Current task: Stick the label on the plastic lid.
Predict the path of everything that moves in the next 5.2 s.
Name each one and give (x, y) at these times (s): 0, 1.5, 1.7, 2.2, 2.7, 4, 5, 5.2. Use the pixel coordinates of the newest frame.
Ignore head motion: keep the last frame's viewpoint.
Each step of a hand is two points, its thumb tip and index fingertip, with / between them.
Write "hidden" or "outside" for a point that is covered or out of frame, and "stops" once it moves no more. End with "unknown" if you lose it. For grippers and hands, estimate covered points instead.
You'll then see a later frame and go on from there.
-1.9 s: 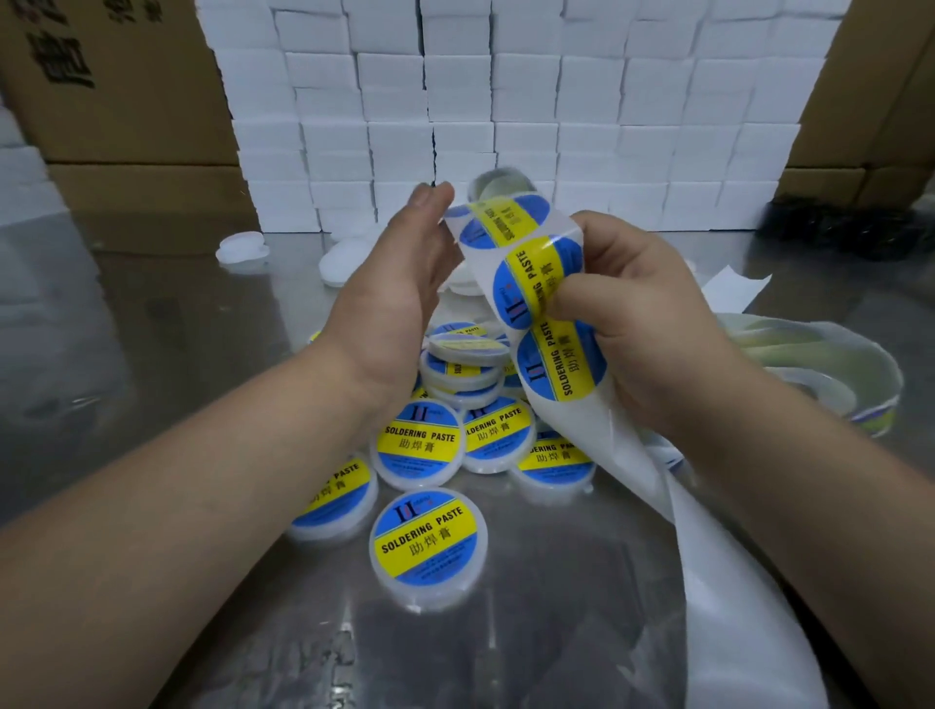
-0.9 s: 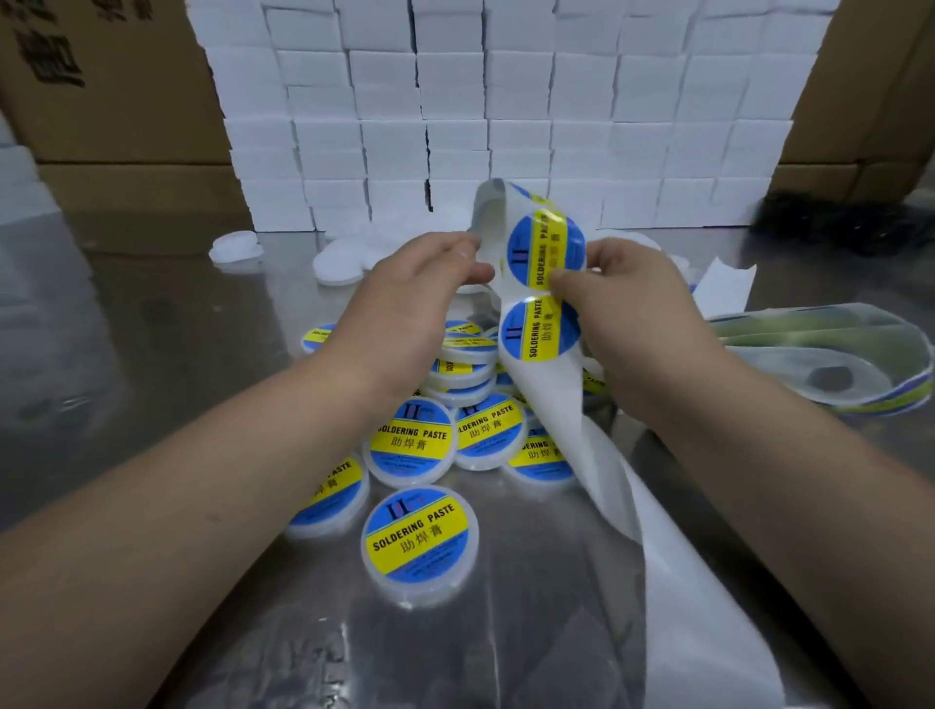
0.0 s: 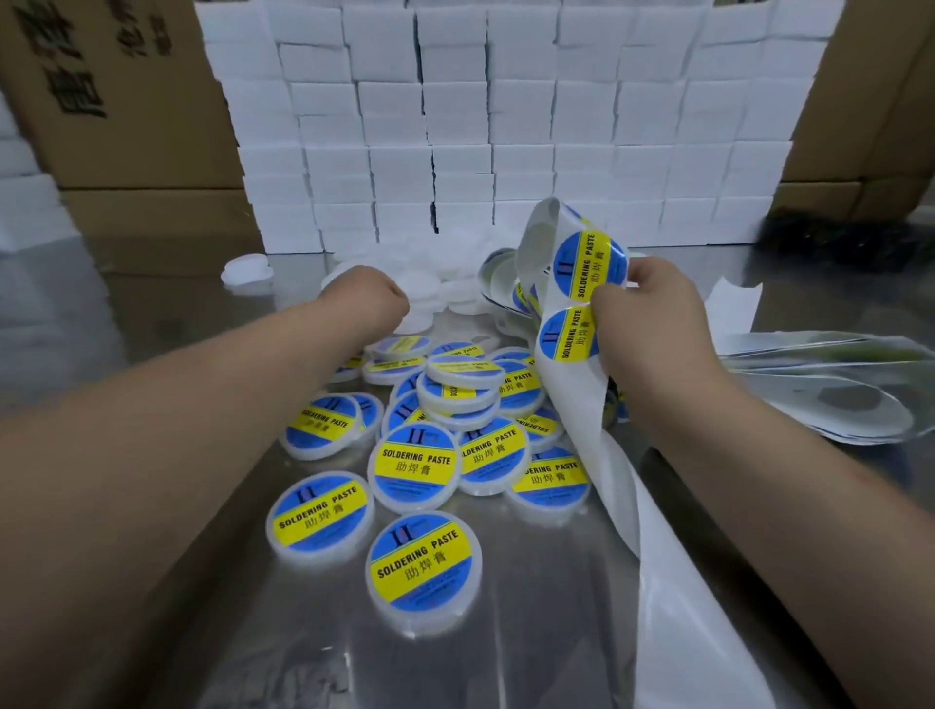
white backing strip of labels: (606, 453) (580, 453) (569, 449) (543, 433) (586, 437) (604, 425) (593, 432) (595, 434)
round translucent plastic lid: hidden (498, 326) (482, 323) (449, 302) (456, 314) (399, 275) (420, 278) (418, 278)
round blue and yellow label: (570, 335) (547, 325) (521, 314) (482, 286) (486, 299) (486, 282) (507, 279) (505, 278)
round blue and yellow label: (590, 265) (555, 244) (508, 241) (451, 229) (472, 242) (489, 227) (501, 225) (485, 230)
left hand: (393, 299)/(406, 307) (551, 337)/(535, 297) (534, 346)/(524, 292) (484, 300)/(487, 253) (507, 306)/(505, 269) (452, 246)/(428, 229) (484, 287)/(426, 229) (440, 276)/(421, 223)
right hand: (602, 290)/(582, 267) (553, 262)/(552, 260) (530, 260)/(533, 255) (500, 354)/(481, 259) (490, 326)/(475, 312) (553, 300)/(521, 324) (532, 279)/(525, 298) (529, 275)/(526, 291)

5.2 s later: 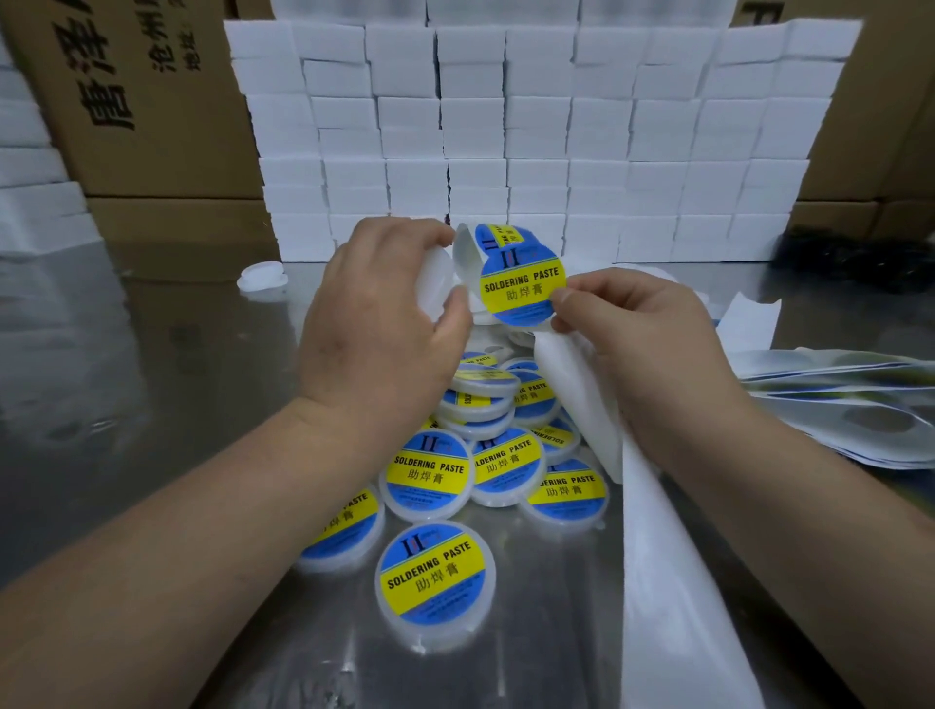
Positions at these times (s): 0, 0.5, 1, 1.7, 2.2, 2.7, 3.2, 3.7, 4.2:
round translucent plastic lid: (435, 284) (393, 283) (405, 270) (466, 292) (470, 294) stops
round blue and yellow label: (523, 285) (510, 294) (485, 325) (479, 298) stops
round blue and yellow label: (504, 237) (465, 267) (446, 298) hidden hidden hidden hidden hidden hidden
left hand: (458, 282)/(440, 229) (375, 246)/(423, 239) (387, 229)/(398, 224) (445, 251)/(475, 229) (478, 268)/(481, 222) (479, 271)/(484, 227) (482, 273)/(487, 230) (477, 275)/(488, 228) (498, 295)/(505, 221)
right hand: (548, 283)/(545, 298) (535, 287)/(532, 309) (512, 316)/(511, 335) (505, 313)/(491, 310) (509, 313)/(497, 313) (505, 317)/(489, 320) (508, 318)/(496, 322) (499, 320)/(486, 320) (503, 318)/(501, 337)

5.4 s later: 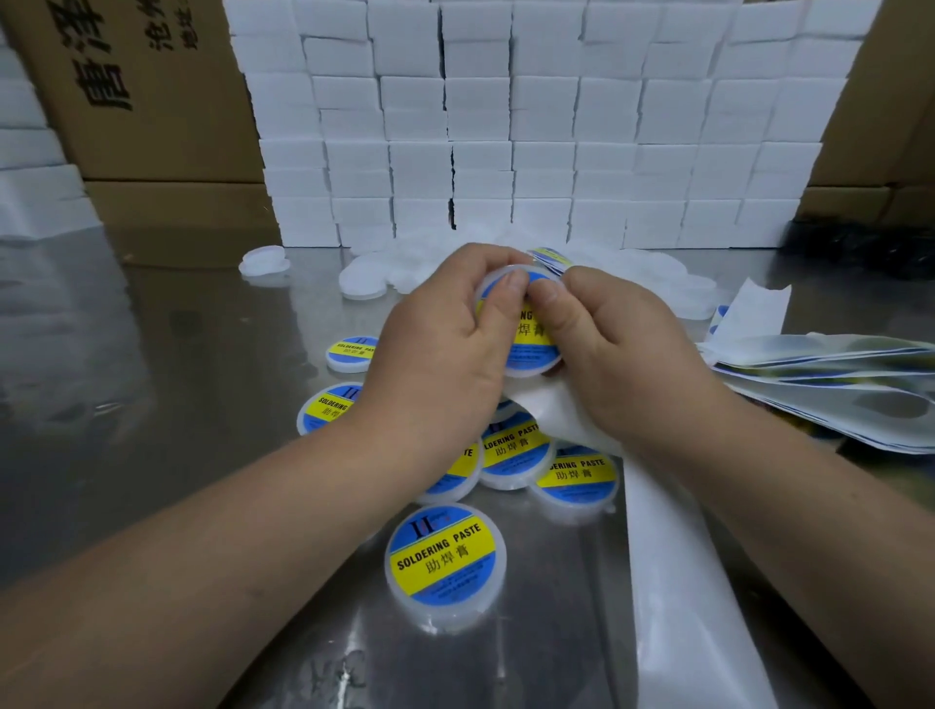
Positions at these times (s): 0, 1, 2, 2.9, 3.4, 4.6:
white backing strip of labels: (643, 475) (620, 416) (569, 439) (632, 423) (644, 427) (586, 430)
round translucent plastic lid: (520, 320) (474, 356) (489, 357) stops
round blue and yellow label: (523, 320) (476, 352) (489, 351) stops
round blue and yellow label: hidden hidden (526, 271) (595, 276) (598, 266) (530, 262)
round blue and yellow label: hidden hidden (528, 237) (581, 227) (574, 219) hidden
left hand: (527, 264)/(553, 266) (455, 309)/(476, 296) (451, 215)/(511, 218) (414, 280)/(427, 246) (435, 253)/(429, 258) (535, 293)/(533, 245)
right hand: (530, 280)/(555, 334) (598, 285)/(632, 189) (507, 294)/(501, 320) (604, 307)/(585, 310) (607, 300)/(591, 295) (558, 328)/(512, 304)

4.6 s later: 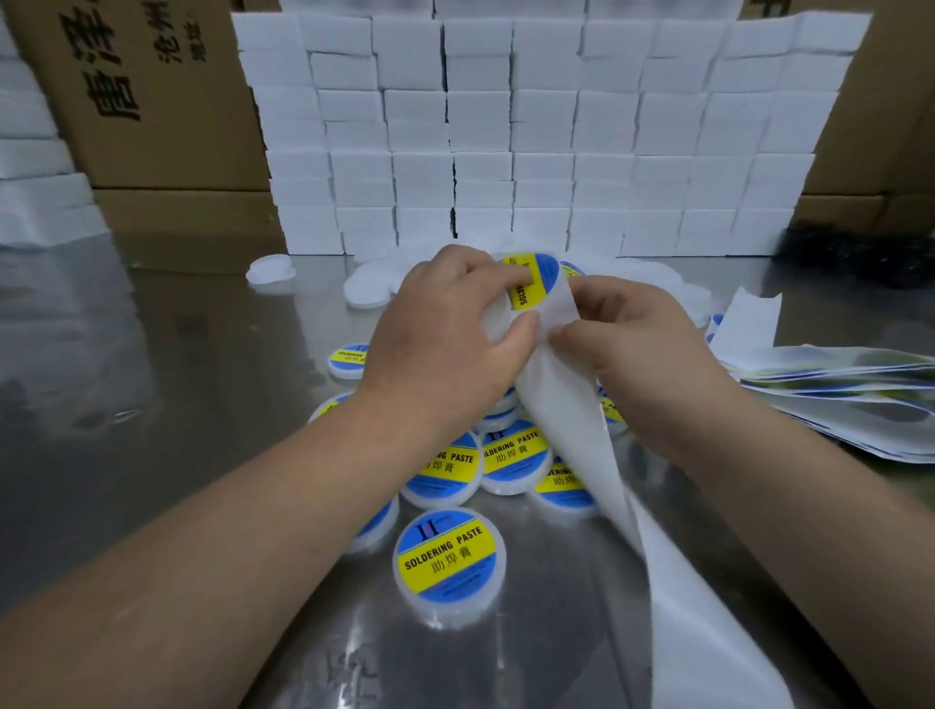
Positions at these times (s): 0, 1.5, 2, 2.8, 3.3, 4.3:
white backing strip of labels: (581, 439) (613, 451) (612, 445) (622, 447) (595, 450) (610, 453)
round translucent plastic lid: (495, 317) (424, 271) (450, 279) (423, 280) (454, 280) (488, 305)
round blue and yellow label: (529, 279) (494, 251) (546, 273) (537, 294) (495, 316) (494, 311)
left hand: (533, 308)/(532, 262) (447, 228)/(450, 249) (506, 249)/(471, 239) (417, 237)/(446, 219) (451, 221)/(488, 225) (519, 277)/(525, 248)
right hand: (555, 341)/(511, 319) (591, 319)/(542, 318) (583, 249)/(547, 310) (561, 283)/(562, 292) (521, 313)/(522, 316) (518, 317)/(504, 311)

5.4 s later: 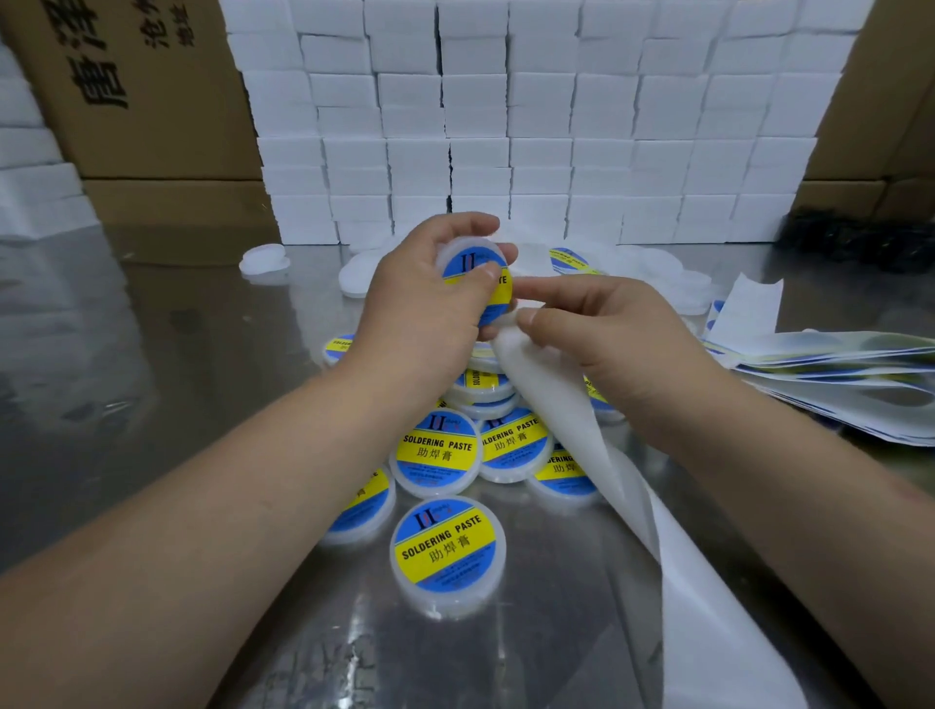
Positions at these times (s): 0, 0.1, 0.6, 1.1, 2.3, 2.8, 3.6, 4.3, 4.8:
white backing strip of labels: (587, 439) (596, 441) (604, 449) (608, 455) (590, 425) (624, 420) (605, 378) (596, 379) (593, 393)
round translucent plastic lid: (473, 278) (440, 261) (518, 308) (522, 313) hidden (486, 357) stops
round blue and yellow label: (481, 285) (444, 264) (519, 310) (527, 313) hidden (486, 352) stops
round translucent plastic lid: hidden hidden hidden hidden hidden hidden hidden (426, 219) (446, 222)
round blue and yellow label: hidden hidden hidden hidden hidden (578, 228) (590, 226) (600, 223) (564, 238)
left hand: (490, 250)/(500, 211) (461, 233)/(458, 198) (518, 242)/(523, 276) (518, 238)/(511, 300) (529, 287)/(527, 221) (513, 263)/(535, 265) (436, 268)/(429, 226) (410, 207)/(412, 231) (450, 214)/(452, 221)
right hand: (508, 313)/(488, 303) (524, 298)/(513, 301) (520, 288)/(531, 315) (539, 262)/(548, 334) (561, 301)/(537, 304) (582, 285)/(569, 242) (612, 281)/(603, 250) (597, 280)/(590, 244) (589, 243)/(568, 260)

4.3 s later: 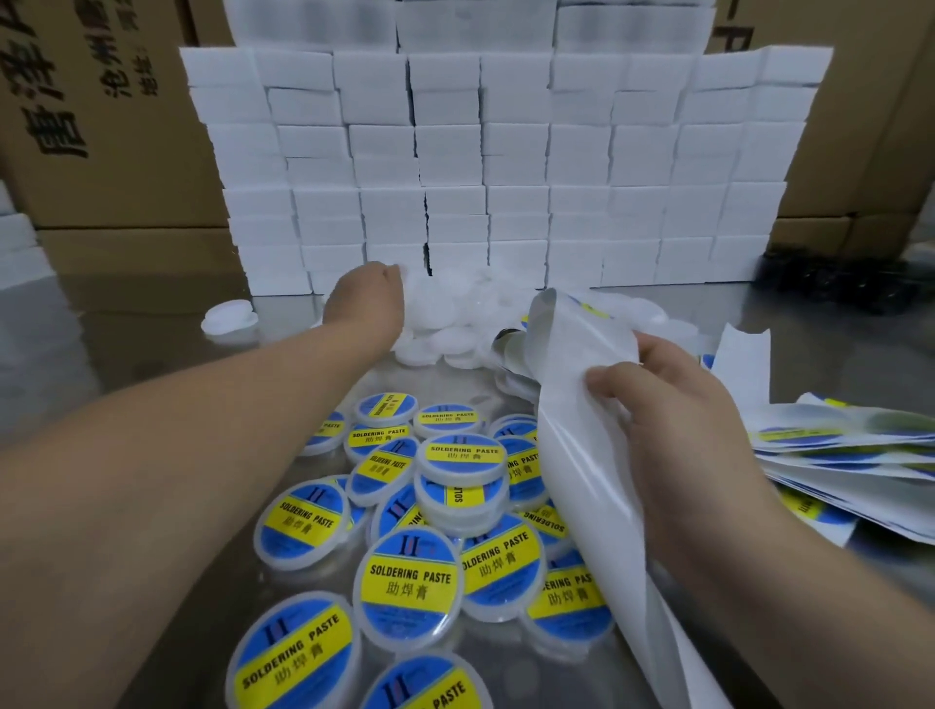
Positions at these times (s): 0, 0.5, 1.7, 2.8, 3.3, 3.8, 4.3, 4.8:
white backing strip of labels: (592, 482) (590, 504) (618, 559) (629, 555) (626, 558) (632, 557) (643, 554) (610, 593)
round translucent plastic lid: (400, 278) (418, 300) (452, 415) (383, 381) (400, 392) (415, 398) (393, 355) (415, 341)
round blue and yellow label: (587, 307) (549, 327) (486, 396) (474, 348) (504, 376) (508, 376) (572, 324) (474, 418)
left hand: (383, 267)/(385, 290) (422, 293)/(425, 298) (523, 419)/(490, 370) (434, 315)/(412, 407) (482, 359)/(416, 411) (505, 396)/(420, 407) (469, 351)/(383, 345) (392, 341)/(396, 280)
right hand: (587, 368)/(577, 328) (576, 332)/(554, 351) (521, 438)/(485, 409) (573, 410)/(510, 350) (539, 366)/(510, 431) (528, 380)/(519, 412) (596, 345)/(581, 379) (490, 416)/(502, 453)

